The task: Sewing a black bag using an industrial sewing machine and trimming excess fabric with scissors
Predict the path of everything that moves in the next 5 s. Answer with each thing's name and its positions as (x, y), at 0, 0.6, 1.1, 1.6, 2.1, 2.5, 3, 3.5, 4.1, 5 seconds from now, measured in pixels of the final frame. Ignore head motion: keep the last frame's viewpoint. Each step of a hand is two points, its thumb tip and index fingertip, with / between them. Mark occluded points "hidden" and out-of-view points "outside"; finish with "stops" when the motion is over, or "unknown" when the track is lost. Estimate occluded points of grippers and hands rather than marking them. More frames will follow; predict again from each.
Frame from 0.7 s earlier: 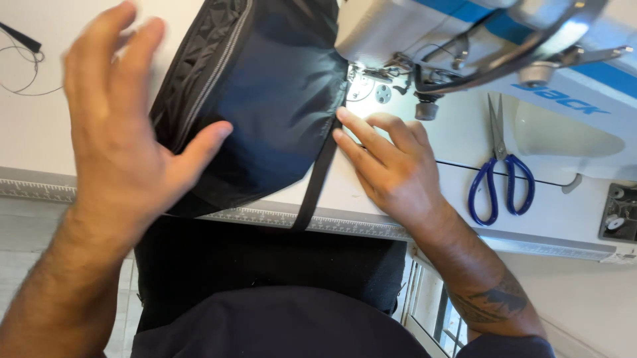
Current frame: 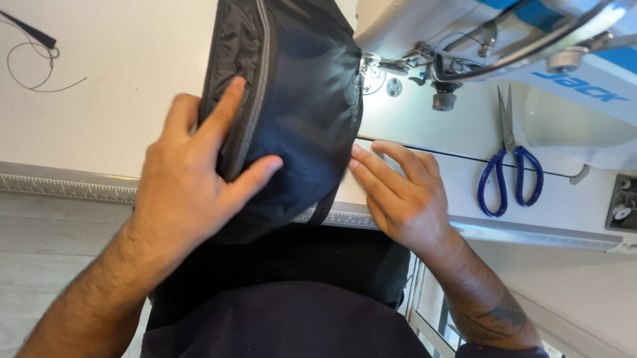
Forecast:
black zippered bag: (284, 114) (288, 110) (294, 107) (277, 100) (278, 98) (276, 94) (280, 92) (288, 100) stops
black binding tape: (336, 184) (350, 173) (345, 174) (346, 169) (341, 168) (340, 168) (340, 169) (351, 171) (350, 168) (356, 165)
left hand: (274, 161)/(235, 80) (260, 96)/(264, 27) (274, 99)/(276, 28) (334, 168)/(340, 146) (336, 162)/(342, 144) (330, 168)/(343, 143) (331, 161)/(340, 144) (275, 135)/(257, 58) (272, 123)/(257, 47) (283, 118)/(245, 37)
right hand: (369, 173)/(353, 163) (366, 184)/(352, 167) (358, 195)/(344, 177) (342, 222)/(333, 206) (332, 226)/(322, 213) (376, 141)/(358, 119) (362, 139)/(345, 115) (361, 142)/(347, 111) (362, 132)/(348, 104) (377, 163)/(374, 147)

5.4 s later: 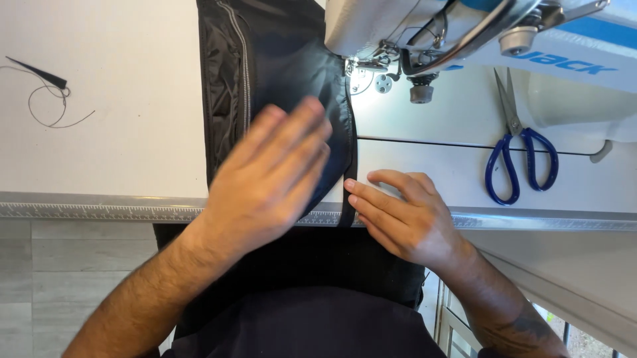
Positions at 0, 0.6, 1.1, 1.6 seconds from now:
left hand: (321, 164)/(324, 147) (330, 184)/(344, 169) stops
right hand: (359, 210)/(351, 195) (378, 143)/(367, 128) (379, 146)/(349, 128) (378, 145)/(346, 124)

